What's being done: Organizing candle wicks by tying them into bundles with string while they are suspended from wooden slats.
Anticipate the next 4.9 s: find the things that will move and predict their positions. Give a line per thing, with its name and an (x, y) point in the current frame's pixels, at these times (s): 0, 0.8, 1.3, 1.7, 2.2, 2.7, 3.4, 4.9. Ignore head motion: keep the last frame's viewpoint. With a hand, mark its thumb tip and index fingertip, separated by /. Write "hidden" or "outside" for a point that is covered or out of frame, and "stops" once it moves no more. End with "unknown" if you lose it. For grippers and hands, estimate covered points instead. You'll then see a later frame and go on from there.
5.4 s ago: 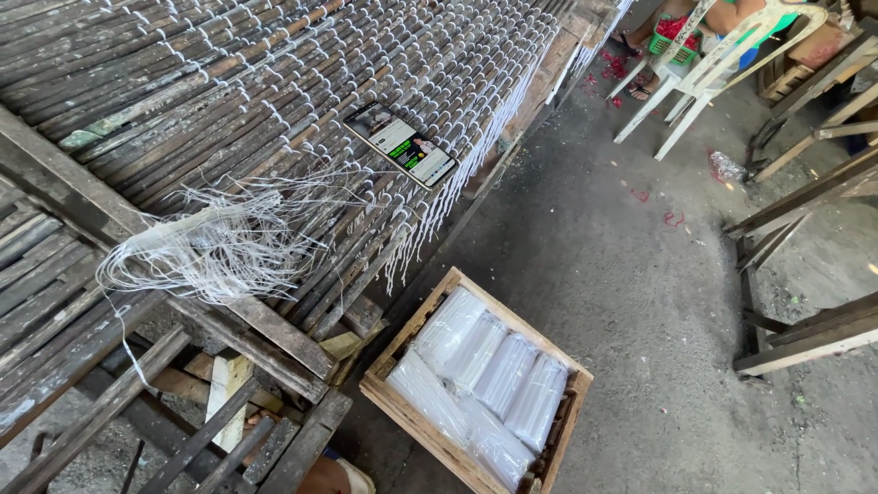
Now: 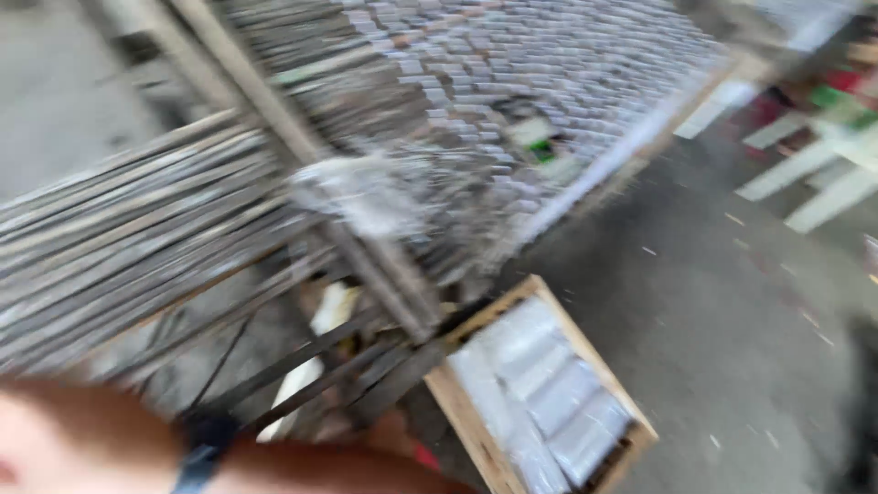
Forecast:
left hand: (89, 377)/(100, 323) outside outside outside outside outside outside unknown
right hand: outside (43, 473)/(40, 469) outside outside outside (43, 470)/(36, 443) (88, 438)/(80, 440) (400, 290)/(383, 272)

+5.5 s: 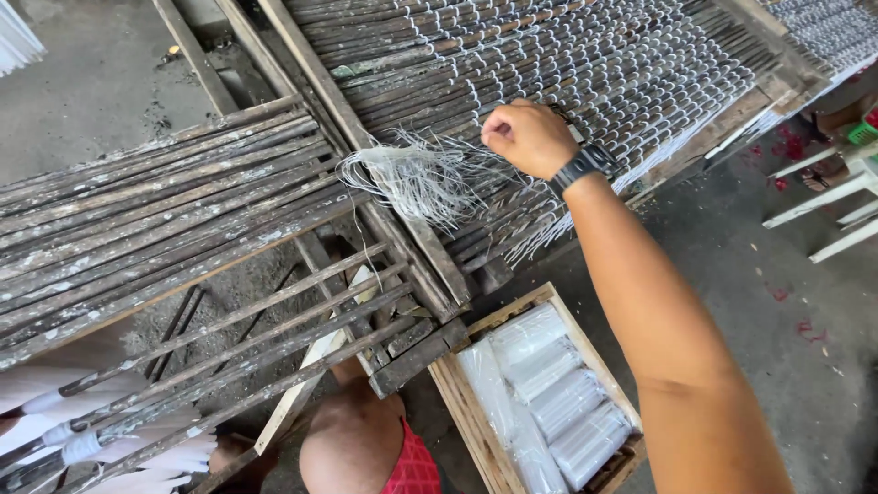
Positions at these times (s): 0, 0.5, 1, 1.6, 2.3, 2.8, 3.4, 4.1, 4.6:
short white tying string: hidden (499, 122) (408, 208) (141, 457) outside outside outside outside outside
right hand: (489, 140)/(487, 136) (494, 89)/(487, 88) outside outside/(111, 487) outside outside outside (24, 398)/(6, 397) outside/(81, 404)

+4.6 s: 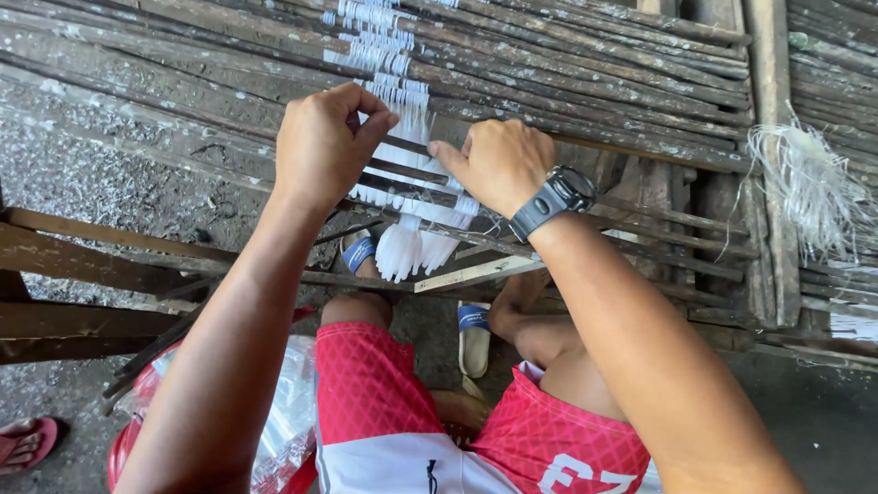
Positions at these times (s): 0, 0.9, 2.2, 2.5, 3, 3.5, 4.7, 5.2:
short white tying string: (412, 140) (409, 139) (449, 159) (452, 160) (457, 162) (461, 162) (465, 161) (468, 166)
left hand: (393, 114)/(380, 121) (392, 125)/(375, 136) (423, 141)/(401, 155) (430, 142)/(410, 158) (431, 143)/(427, 156) (432, 142)/(427, 150) (444, 148)/(442, 161) (458, 160)/(446, 164)
right hand: (431, 141)/(482, 177) (434, 150)/(451, 178) (472, 157)/(475, 172) (472, 157)/(472, 169) (471, 157)/(475, 172) (473, 157)/(474, 174) (472, 154)/(478, 174) (489, 157)/(467, 166)

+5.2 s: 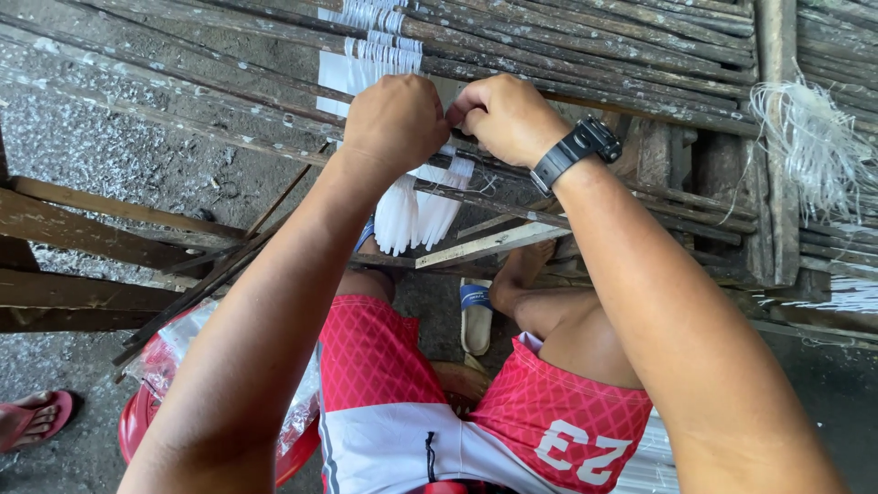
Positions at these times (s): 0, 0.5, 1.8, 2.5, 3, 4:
short white tying string: (450, 126) (449, 129) (460, 103) (485, 87) (475, 92) (487, 78)
left hand: (440, 121)/(429, 126) (426, 110)/(426, 129) (415, 81)/(420, 98) (476, 92)/(469, 98) (474, 89)/(471, 88) (472, 100)/(472, 100)
right hand: (468, 115)/(448, 126) (465, 122)/(459, 129) (484, 119)/(478, 98) (494, 94)/(496, 94) (467, 112)/(459, 101) (505, 59)/(499, 55)

